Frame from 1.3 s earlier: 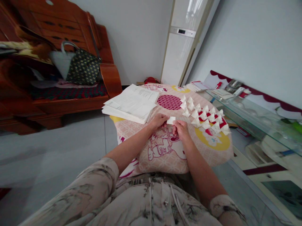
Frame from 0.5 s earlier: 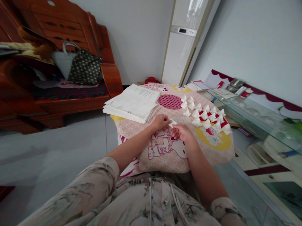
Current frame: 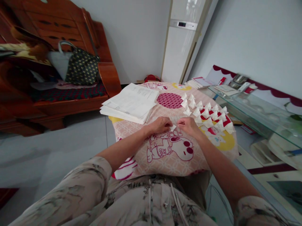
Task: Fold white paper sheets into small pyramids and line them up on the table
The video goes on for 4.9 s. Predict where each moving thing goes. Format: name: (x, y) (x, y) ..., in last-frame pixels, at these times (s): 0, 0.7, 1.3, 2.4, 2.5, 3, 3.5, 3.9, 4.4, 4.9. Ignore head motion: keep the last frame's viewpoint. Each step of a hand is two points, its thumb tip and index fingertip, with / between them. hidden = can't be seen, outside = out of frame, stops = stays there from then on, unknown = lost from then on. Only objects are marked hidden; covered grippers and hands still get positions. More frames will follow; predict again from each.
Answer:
left hand: (169, 129)/(172, 128) (169, 128)/(169, 131) (167, 125)/(164, 129) (167, 126)/(169, 127) (168, 127)/(171, 129) (167, 129)/(171, 132) (167, 129)/(171, 132) (163, 129)/(170, 131) (161, 128)/(166, 132) (162, 128)/(165, 132)
right hand: (178, 126)/(177, 128) (174, 128)/(175, 132) (173, 126)/(175, 129) (171, 126)/(174, 128) (171, 127)/(175, 128) (173, 127)/(175, 128) (177, 127)/(177, 127) (171, 126)/(170, 125) (168, 128)/(170, 126) (172, 128)/(170, 126)

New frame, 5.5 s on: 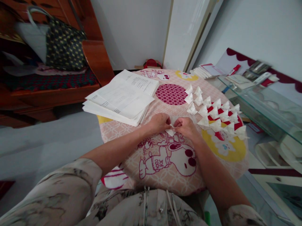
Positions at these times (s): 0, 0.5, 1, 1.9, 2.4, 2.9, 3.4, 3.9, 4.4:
small white folded paper pyramid: (171, 132) (175, 121) (173, 123) (170, 129) stops
left hand: (170, 127)/(169, 126) (174, 125)/(174, 122) (168, 123)/(172, 122) (166, 133)/(164, 136) (166, 127)/(164, 130) (166, 127)/(163, 128) stops
right hand: (173, 130)/(175, 128) (174, 124)/(175, 127) (175, 125)/(175, 129) (171, 134)/(171, 139) (173, 129)/(175, 134) (172, 130)/(176, 133) (172, 130)/(176, 133) (176, 131)/(178, 131) (170, 130)/(171, 129)

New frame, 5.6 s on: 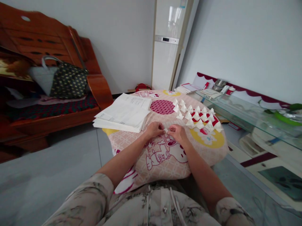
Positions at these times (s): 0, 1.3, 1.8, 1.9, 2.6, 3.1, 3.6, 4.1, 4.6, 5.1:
left hand: (163, 131)/(162, 130) (165, 133)/(163, 134) (168, 131)/(164, 134) (167, 131)/(164, 133) (170, 132)/(164, 133) (169, 132)/(165, 132) (170, 132)/(166, 135) (168, 124)/(166, 133) (168, 128)/(167, 127) (169, 131)/(165, 127)
right hand: (168, 133)/(168, 130) (169, 130)/(170, 133) (170, 130)/(170, 132) (170, 130)/(171, 132) (168, 133)/(171, 137) (169, 131)/(171, 135) (169, 133)/(172, 137) (169, 130)/(172, 135) (170, 130)/(168, 125) (170, 131)/(170, 128)

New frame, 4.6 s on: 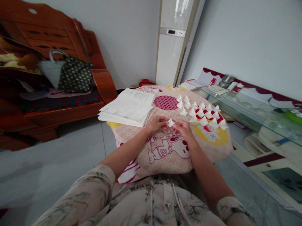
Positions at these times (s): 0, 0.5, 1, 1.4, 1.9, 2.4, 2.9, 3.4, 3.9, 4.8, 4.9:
left hand: (171, 123)/(170, 122) (172, 127)/(168, 123) (167, 129)/(168, 127) (167, 127)/(170, 126) (169, 127)/(170, 126) (167, 125)/(168, 126) (165, 125)/(167, 126) (164, 125)/(166, 127) (169, 124)/(169, 122) (167, 122)/(167, 120) (167, 122)/(167, 120)
right hand: (173, 125)/(171, 121) (173, 126)/(172, 124) (172, 130)/(171, 127) (172, 126)/(170, 126) (172, 126)/(171, 128) (176, 126)/(174, 127) (173, 125)/(170, 126) (170, 127)/(169, 129) (173, 124)/(171, 125) stops

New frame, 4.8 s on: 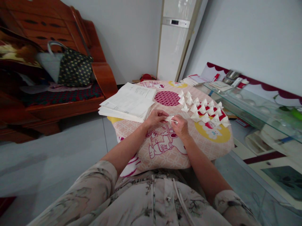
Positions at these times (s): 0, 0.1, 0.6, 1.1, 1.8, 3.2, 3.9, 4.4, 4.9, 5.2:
small white folded paper pyramid: (170, 119) (170, 120) (171, 120) (171, 122) (171, 121) (173, 124) stops
left hand: (168, 118)/(168, 116) (168, 118)/(168, 116) (168, 120)/(166, 124) (168, 120)/(165, 125) (168, 122)/(170, 122) (170, 123)/(170, 124) (169, 123)/(170, 124) (169, 124)/(170, 125) (169, 123)/(170, 124) (172, 120)/(171, 121)
right hand: (173, 121)/(171, 123) (173, 121)/(171, 123) (173, 122)/(170, 123) (172, 121)/(172, 122) (169, 123)/(170, 123) (176, 124)/(173, 121) (177, 122)/(175, 122) (178, 122)/(178, 125) stops

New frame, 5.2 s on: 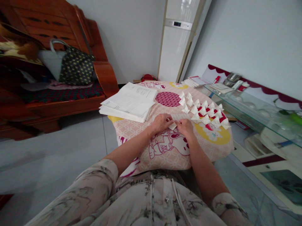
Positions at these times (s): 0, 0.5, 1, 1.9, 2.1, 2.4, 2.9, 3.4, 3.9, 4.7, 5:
small white folded paper pyramid: (173, 126) (172, 124) (171, 124) (170, 126) (170, 127) (170, 126) (197, 102) (199, 95) (197, 94) (195, 94) (195, 94)
left hand: (172, 121)/(171, 121) (161, 116)/(166, 115) (161, 118)/(165, 118) (161, 120)/(164, 120) (162, 120)/(165, 121) (163, 122)/(167, 122) (163, 122)/(165, 122) (163, 123)/(165, 124) (163, 123)/(165, 125) (151, 109)/(151, 108) (148, 108)/(146, 105)
right hand: (176, 121)/(177, 127) (182, 120)/(179, 120) (178, 124)/(174, 120) (179, 128)/(171, 125) (178, 130)/(172, 131) (178, 131)/(175, 132) (196, 103)/(194, 107) (201, 94)/(200, 96) unknown

